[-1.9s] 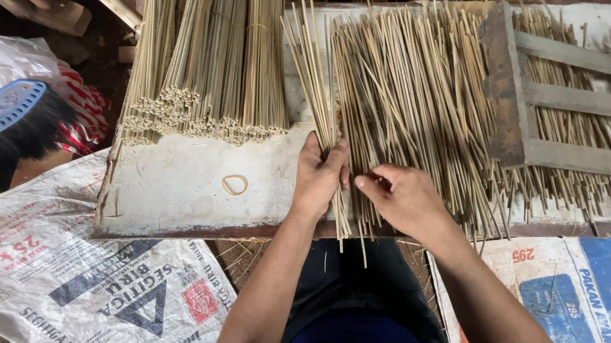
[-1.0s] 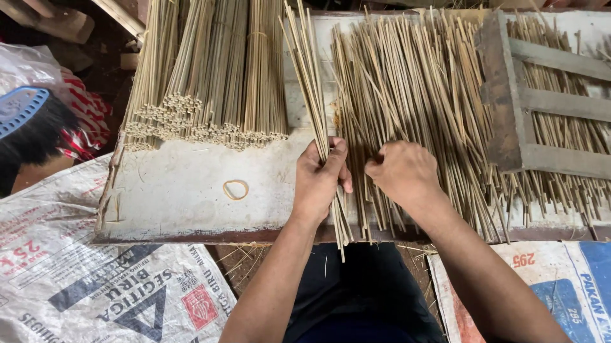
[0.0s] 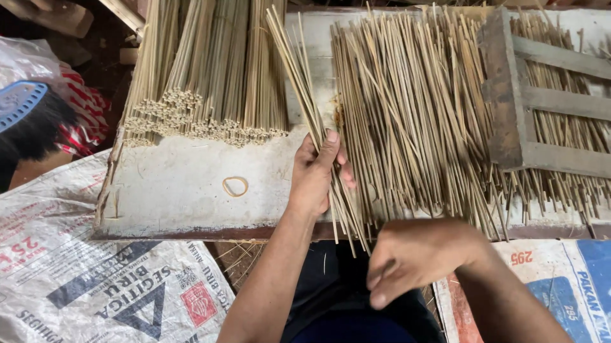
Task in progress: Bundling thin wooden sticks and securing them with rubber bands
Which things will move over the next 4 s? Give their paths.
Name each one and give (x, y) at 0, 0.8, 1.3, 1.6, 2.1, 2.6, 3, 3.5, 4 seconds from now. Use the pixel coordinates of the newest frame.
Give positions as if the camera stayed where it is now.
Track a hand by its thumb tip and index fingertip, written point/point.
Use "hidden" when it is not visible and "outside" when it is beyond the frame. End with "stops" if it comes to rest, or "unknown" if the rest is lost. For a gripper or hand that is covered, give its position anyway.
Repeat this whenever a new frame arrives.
handful of thin wooden sticks: (320, 133) (314, 134) (319, 140) (321, 139) (321, 139) (320, 137) (317, 141) (324, 144) (333, 117)
left hand: (337, 135)/(334, 144) (334, 138)/(339, 144) (339, 136)/(341, 149) (348, 141)/(339, 150) (346, 142)/(340, 146) (345, 142)/(338, 146) (337, 138)/(335, 149) (342, 140)/(340, 151) (356, 111)/(352, 124)
right hand: (375, 309)/(387, 301) (368, 166)/(367, 174) (385, 149)/(397, 150) (360, 177)/(355, 181) (400, 135)/(398, 133) (349, 172)/(348, 185) (352, 179)/(371, 175) (378, 179)/(380, 186) (382, 156)/(379, 171)

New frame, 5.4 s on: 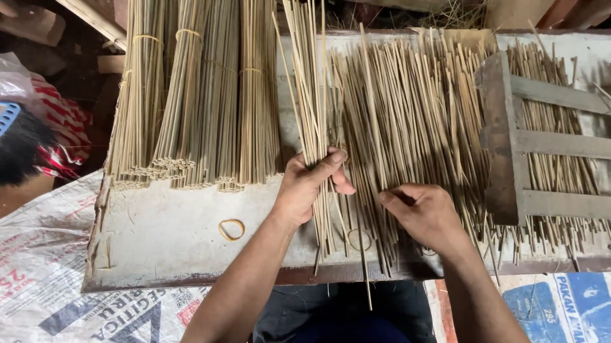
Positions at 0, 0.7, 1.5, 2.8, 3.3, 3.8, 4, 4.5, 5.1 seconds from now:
handful of thin wooden sticks: (315, 135) (318, 137) (311, 133) (300, 132) (325, 142) (321, 144) (323, 142) (325, 136) (332, 131)
left hand: (337, 157)/(334, 162) (345, 157)/(343, 159) (335, 152)/(336, 156) (324, 150)/(322, 154) (351, 161)/(342, 163) (343, 162)/(337, 168) (345, 162)/(341, 166) (352, 153)/(348, 159) (366, 125)/(360, 156)
right hand: (378, 198)/(380, 206) (376, 194)/(371, 214) (367, 191)/(365, 193) (340, 195)/(351, 195) (334, 197)/(335, 208) (376, 199)/(378, 202) (380, 193)/(378, 203) (339, 216)/(348, 205) (397, 186)/(350, 200)

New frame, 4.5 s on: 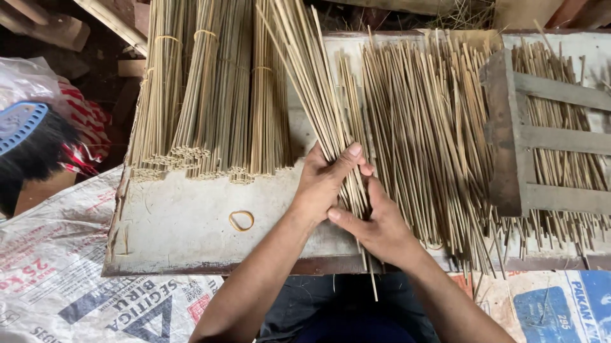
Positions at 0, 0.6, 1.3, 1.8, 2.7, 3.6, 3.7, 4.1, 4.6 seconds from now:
left hand: (357, 144)/(353, 151) (369, 114)/(363, 144) (363, 150)/(364, 161) (363, 150)/(367, 152) (352, 143)/(348, 151) (366, 156)/(356, 160) (367, 161)/(356, 158) (357, 149)/(352, 149) (351, 153)/(345, 156)
right hand: (343, 205)/(353, 196) (400, 176)/(355, 193) (379, 188)/(389, 186) (391, 174)/(391, 197) (380, 191)/(387, 193) (356, 191)/(360, 200) (355, 190)/(355, 196) (369, 191)/(383, 185) (373, 185)/(375, 195)

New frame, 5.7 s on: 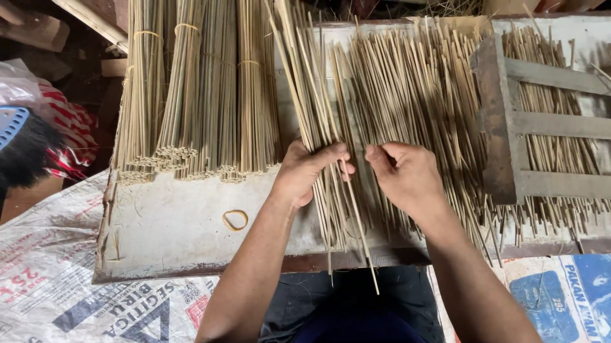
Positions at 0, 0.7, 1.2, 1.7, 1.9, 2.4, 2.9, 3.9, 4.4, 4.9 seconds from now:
left hand: (349, 148)/(342, 155) (330, 144)/(326, 149) (332, 144)/(327, 150) (333, 147)/(329, 149) (353, 147)/(343, 146) (332, 141)/(328, 148) (339, 143)/(334, 149) (340, 145)/(335, 143) (345, 149)/(340, 150) (347, 152)/(340, 154)
right hand: (375, 147)/(376, 172) (358, 181)/(372, 194) (345, 163)/(374, 185) (362, 172)/(366, 185) (345, 181)/(356, 194) (342, 196)/(365, 207) (357, 170)/(359, 178) (367, 179)/(374, 179) (371, 184)/(369, 191) (379, 174)/(394, 183)

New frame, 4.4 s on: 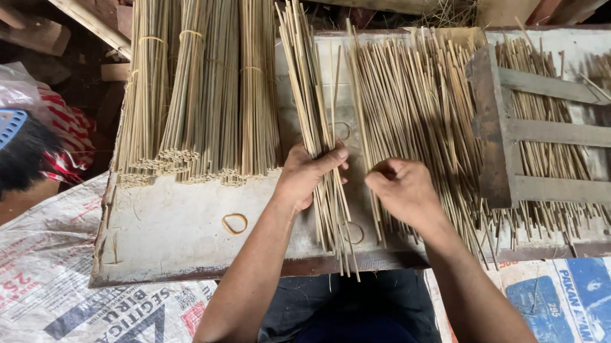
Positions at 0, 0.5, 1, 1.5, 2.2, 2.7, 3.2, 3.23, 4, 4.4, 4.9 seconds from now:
handful of thin wooden sticks: (316, 133) (317, 136) (321, 138) (320, 139) (292, 150) (267, 163) (261, 164) (263, 163) (259, 159) (333, 106) (349, 103)
small clump of rubber bands: (340, 135) (340, 135) (340, 135) (340, 135) (325, 150) hidden hidden hidden hidden (265, 223) (265, 223)
left hand: (345, 153)/(340, 154) (347, 156)/(340, 158) (348, 157)/(340, 151) (348, 162)/(341, 154) (330, 176)/(322, 165) (304, 196)/(299, 173) (298, 198)/(296, 185) (298, 199)/(296, 185) (303, 192)/(292, 176) (402, 152)/(374, 127) (384, 174)/(378, 154)
right hand: (370, 187)/(368, 194) (379, 177)/(393, 186) (385, 182)/(389, 184) (360, 166)/(351, 183) (323, 153)/(329, 150) (305, 209)/(305, 212) (348, 231)/(354, 229) (348, 229)/(351, 229) (296, 179)/(299, 194) (316, 189)/(316, 167) (302, 179)/(310, 182)

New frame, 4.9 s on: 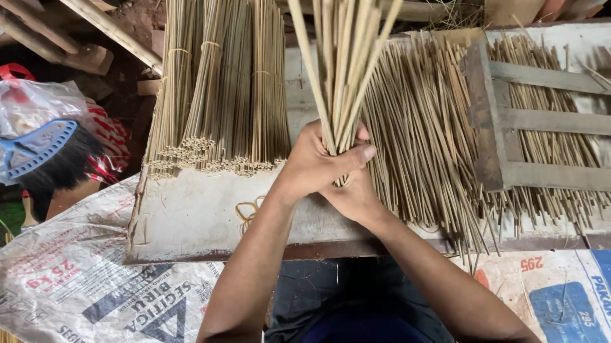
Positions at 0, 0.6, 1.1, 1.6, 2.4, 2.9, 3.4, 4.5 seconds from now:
handful of thin wooden sticks: (341, 91) (330, 142) stops
left hand: (373, 150)/(367, 133) (358, 153)/(352, 146) (360, 155)/(354, 150) (359, 152)/(353, 155) (357, 153)/(351, 154) (357, 152)/(352, 155) (356, 154)/(350, 153) (356, 151)/(349, 141)
right hand: (303, 160)/(311, 164) (373, 166)/(387, 165) (385, 159)/(383, 169) (378, 175)/(387, 179) (372, 166)/(380, 188) (386, 172)/(385, 179) (380, 165)/(377, 182) (381, 156)/(382, 178)

